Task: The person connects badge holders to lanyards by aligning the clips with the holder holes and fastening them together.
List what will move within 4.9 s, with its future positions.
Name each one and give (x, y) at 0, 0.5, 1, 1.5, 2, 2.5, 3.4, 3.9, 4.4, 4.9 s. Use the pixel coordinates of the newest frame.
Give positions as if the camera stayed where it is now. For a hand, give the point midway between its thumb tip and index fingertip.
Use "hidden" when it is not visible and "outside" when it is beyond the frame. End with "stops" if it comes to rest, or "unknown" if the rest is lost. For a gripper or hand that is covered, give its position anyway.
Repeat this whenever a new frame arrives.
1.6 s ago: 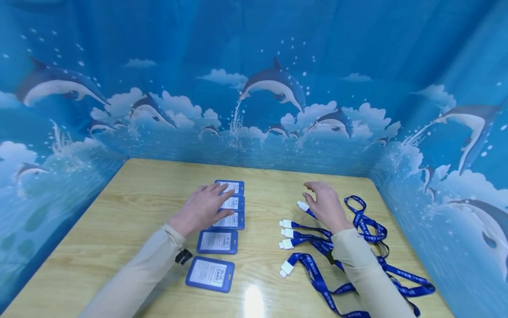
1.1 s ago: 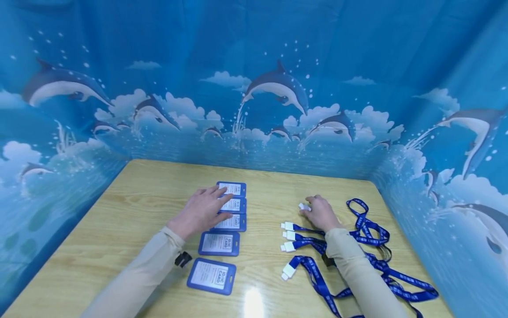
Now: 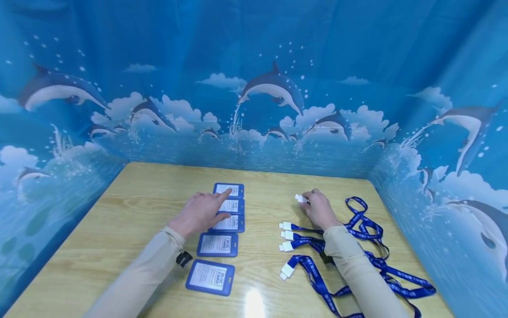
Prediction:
left hand: (229, 203) (225, 193) (224, 197) (226, 199) unknown
right hand: (301, 200) (301, 199) (300, 199) (299, 199) (297, 199) (295, 199) (292, 198) (288, 197) stops

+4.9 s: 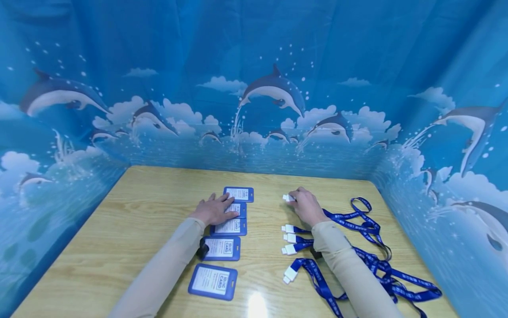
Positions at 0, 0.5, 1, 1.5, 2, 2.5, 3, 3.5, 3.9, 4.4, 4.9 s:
right hand: (287, 199) (286, 200) (283, 200) (282, 200) (282, 200) (281, 201) (279, 202) (279, 202) (277, 204) stops

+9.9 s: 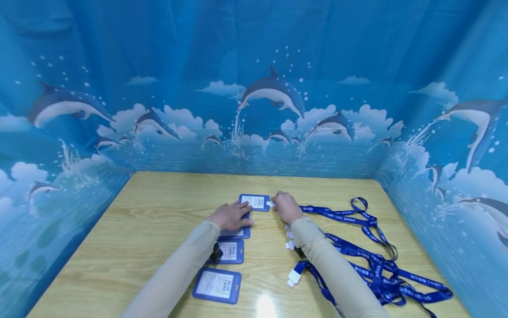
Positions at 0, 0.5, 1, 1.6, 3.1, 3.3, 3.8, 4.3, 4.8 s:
blue badge holder: (245, 216) (245, 216) (245, 216) (245, 216) (236, 217) (235, 217) (235, 215) (241, 222) (241, 218)
right hand: (271, 205) (271, 202) (271, 202) (271, 201) (293, 223) (293, 224) (293, 227) (292, 227) (289, 223)

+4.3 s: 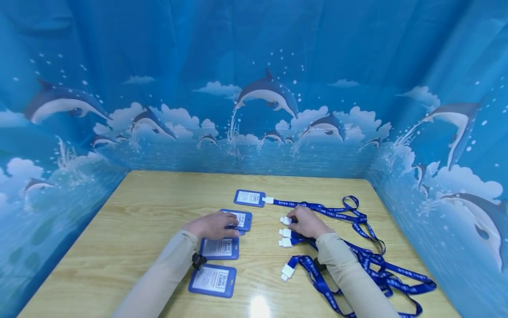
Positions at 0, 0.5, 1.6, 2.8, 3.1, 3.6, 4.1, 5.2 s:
right hand: (285, 224) (283, 220) (279, 217) (277, 218) stops

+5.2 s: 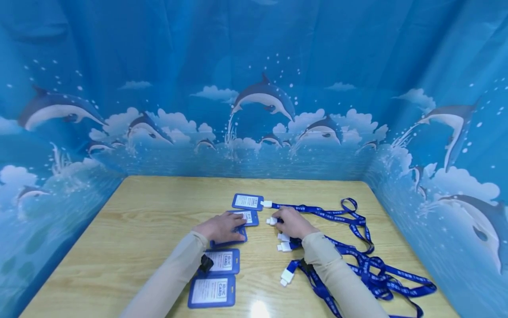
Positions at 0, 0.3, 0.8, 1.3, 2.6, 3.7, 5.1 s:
right hand: (273, 222) (272, 222) (271, 221) (270, 220) (269, 222) (267, 218) (283, 236)

